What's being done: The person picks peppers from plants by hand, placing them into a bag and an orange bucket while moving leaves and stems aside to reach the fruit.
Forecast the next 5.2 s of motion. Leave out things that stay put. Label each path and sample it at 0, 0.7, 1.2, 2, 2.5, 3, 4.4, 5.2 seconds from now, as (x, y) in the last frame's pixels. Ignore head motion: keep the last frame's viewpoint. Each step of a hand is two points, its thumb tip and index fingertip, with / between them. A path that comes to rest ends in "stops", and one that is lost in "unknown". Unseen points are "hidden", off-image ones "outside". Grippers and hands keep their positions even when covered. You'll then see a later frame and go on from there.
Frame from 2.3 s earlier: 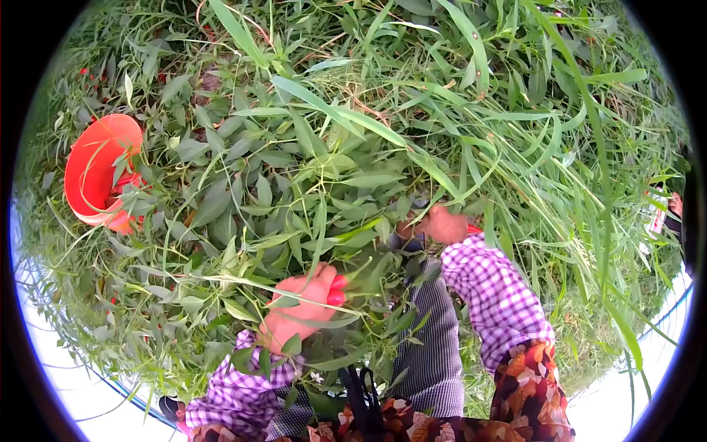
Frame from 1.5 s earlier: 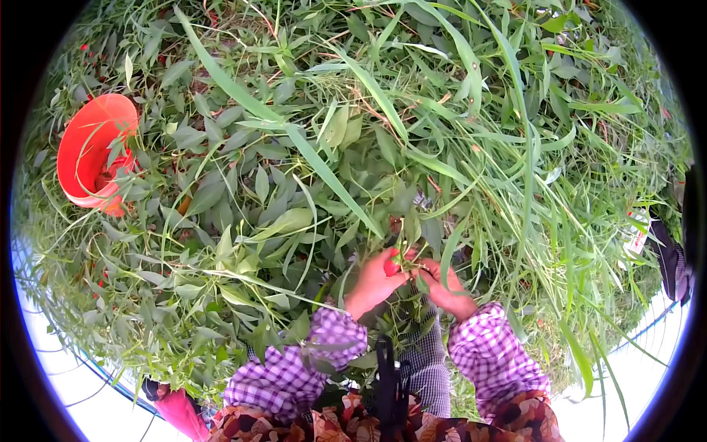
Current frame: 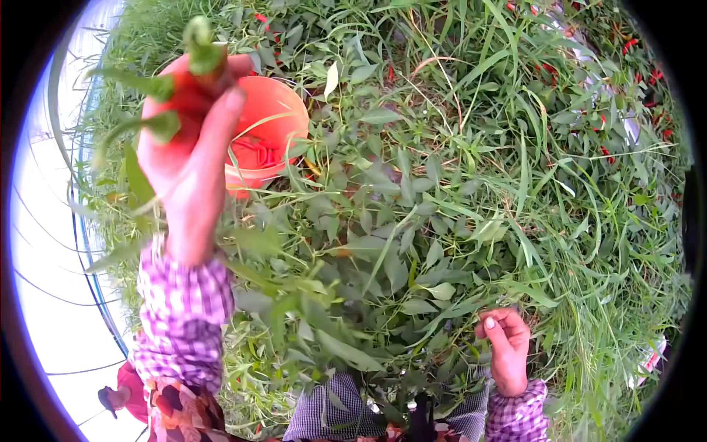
leafy pepper plant: (381, 254) (383, 235) (376, 244) (359, 236) (354, 238) (352, 233) (354, 227) (353, 223)
left hand: (235, 94)/(212, 48) (349, 280)/(357, 247) (353, 284)/(355, 254) (379, 267)/(385, 248) (375, 273)/(383, 254) (376, 276)/(385, 252) (389, 276)/(387, 252) (392, 273)/(390, 252)
right hand: (489, 321)/(486, 315) (412, 206)/(415, 184) (406, 256)/(407, 236) (404, 212)/(412, 216) (460, 199)/(465, 197) (302, 134)/(308, 121) (411, 208)/(416, 189) (429, 198)/(429, 194)

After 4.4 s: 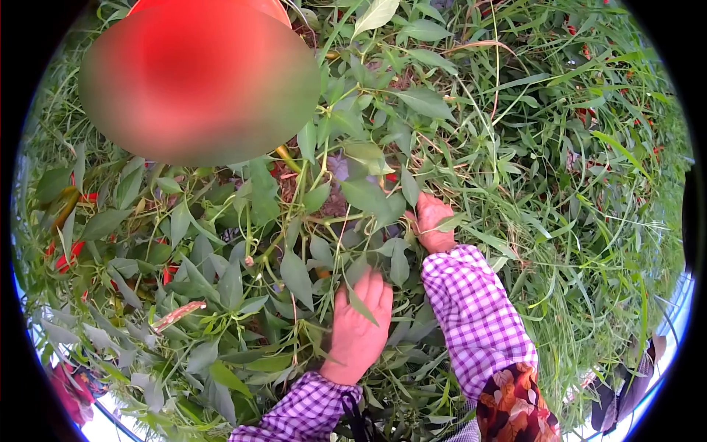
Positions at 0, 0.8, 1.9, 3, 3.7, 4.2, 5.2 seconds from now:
leafy pepper plant: (337, 238) (338, 232) (335, 230) (335, 231) (326, 233) (323, 231) (356, 249)
left hand: (379, 313)/(382, 281) (386, 312)/(389, 283) (385, 298)/(383, 287) (388, 304)/(387, 296) (385, 300)/(385, 292) (383, 310)/(386, 290) (403, 316)/(403, 304)
right hand: (402, 213)/(412, 189) (431, 207)/(431, 201) (542, 150)/(536, 140) (379, 195)/(381, 186) (430, 193)/(429, 184) outside (422, 316)/(417, 306)

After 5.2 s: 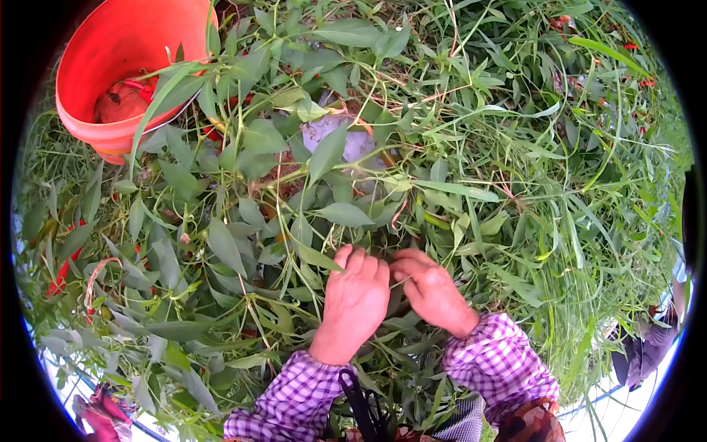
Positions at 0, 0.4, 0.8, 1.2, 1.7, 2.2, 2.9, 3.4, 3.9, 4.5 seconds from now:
small red chili pepper: hidden hidden hidden (380, 233) (403, 241) (436, 251) hidden hidden hidden hidden
red chili pepper: hidden hidden (399, 157) (399, 157) (399, 157) (399, 157) (399, 157) (399, 157) (399, 161) (447, 191)
left hand: (382, 279)/(380, 265) (375, 280)/(374, 271) (370, 272)/(372, 246) (371, 276)/(372, 250) (368, 273)/(371, 258) (371, 276)/(374, 259) (377, 277)/(378, 261) (389, 276)/(399, 237) (384, 279)/(392, 258) (383, 279)/(392, 260)
right hand: (404, 277)/(397, 266) (384, 225)/(379, 211) (395, 261)/(384, 243) (412, 205)/(410, 195) (394, 250)/(376, 237) (462, 267)/(464, 263) (417, 164)/(426, 158) (435, 257)/(429, 229) (409, 177)/(409, 175) (481, 171)/(475, 174)

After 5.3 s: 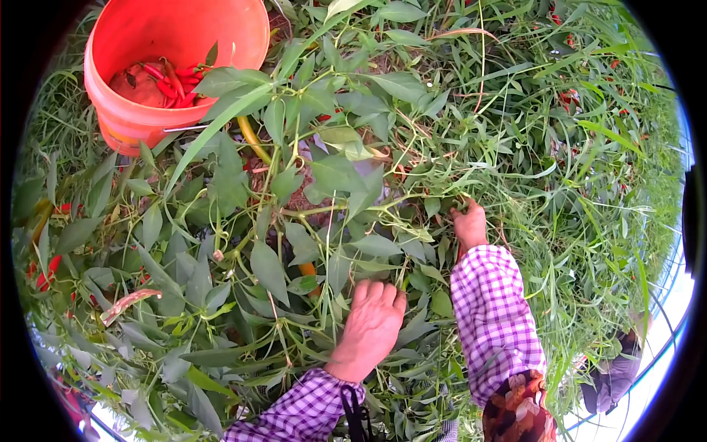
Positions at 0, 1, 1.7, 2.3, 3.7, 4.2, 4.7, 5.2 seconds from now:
red chili pepper: hidden (461, 240) (548, 287) hidden hidden hidden hidden hidden
orange-red chili pepper: hidden (438, 193) (535, 280) hidden hidden hidden hidden hidden
leafy pepper plant: (337, 238) (340, 231) (332, 234) (319, 235) (338, 231) stops
tuft of long grass: hidden hidden hidden (412, 134) (454, 129) (481, 121) (448, 138) (462, 160)
left hand: (394, 309)/(400, 294) (398, 309)/(402, 293) (398, 311)/(397, 303) (394, 311)/(398, 301) (396, 304)/(403, 287) (395, 305)/(400, 282) (397, 303)/(401, 281) (420, 300)/(438, 273)
right hand: (449, 208)/(458, 198) (467, 193)/(467, 193) (572, 226)/(562, 238) (414, 91)/(406, 118) (470, 157)/(479, 144) (496, 150)/(509, 136) (472, 157)/(474, 130) (431, 265)/(428, 251)

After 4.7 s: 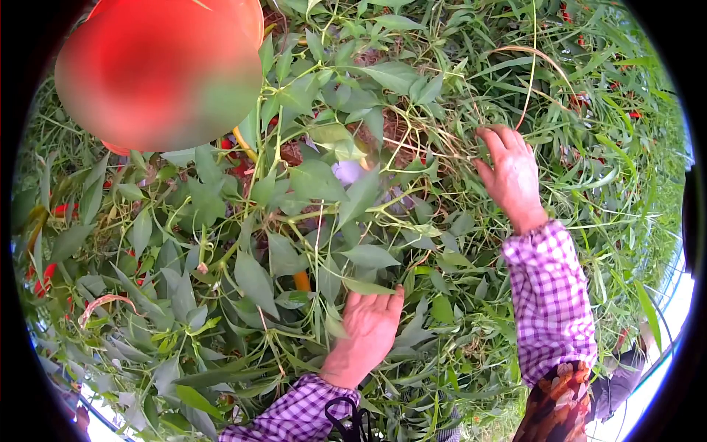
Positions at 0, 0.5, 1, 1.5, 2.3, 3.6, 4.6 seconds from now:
pair of red peppers: (425, 222) (425, 222) (425, 222) (425, 222) (425, 222) (436, 220) (581, 74)
tuft of long grass: (453, 138) (467, 163) (467, 163) (467, 163) (467, 163) (467, 163) hidden
left hand: (393, 311)/(398, 288) (414, 313)/(435, 286) (401, 305)/(410, 273) (405, 306)/(411, 278) (406, 309)/(413, 289) stops
right hand: (479, 159)/(482, 130) (430, 274)/(427, 259) (453, 219)/(452, 217) (436, 236)/(439, 231) (442, 270)/(453, 266) (425, 243)/(435, 233) (560, 99)/(533, 96)

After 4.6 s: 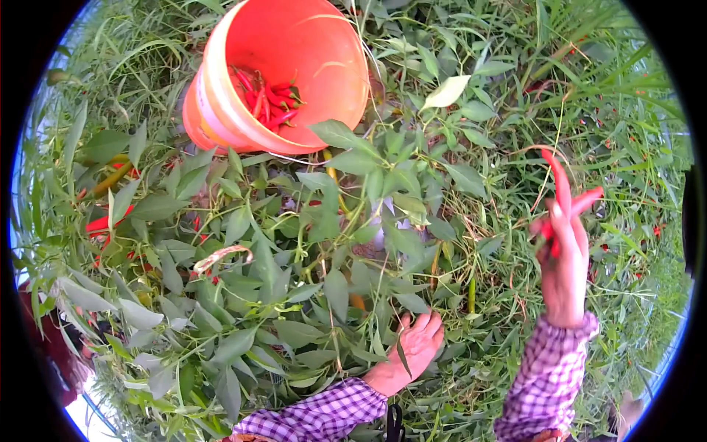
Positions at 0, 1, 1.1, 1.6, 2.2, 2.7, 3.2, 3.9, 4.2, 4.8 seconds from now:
cluster of red peppers: hidden hidden hidden hidden (163, 285) (163, 285) (201, 349) (207, 418) (198, 423) (222, 429)
leafy pepper plant: (376, 265) (371, 219) stops
pepper branch with yellow and orange fruit: hidden hidden hidden (220, 331) (165, 354) (204, 391) (209, 397) (190, 420) (181, 430) (174, 431)
left hand: (430, 343)/(439, 326) (340, 406)/(340, 367) (280, 361)/(259, 315) (280, 388)/(270, 359) (145, 333)/(153, 319) (220, 416)/(209, 392) (207, 416)/(198, 398) outside outside outside
right hand: (558, 206)/(546, 200) (321, 307)/(304, 288) (320, 302)/(299, 285) (180, 301)/(170, 273) (192, 388)/(172, 364) outside/(229, 416) (248, 381)/(245, 374) outside outside outside

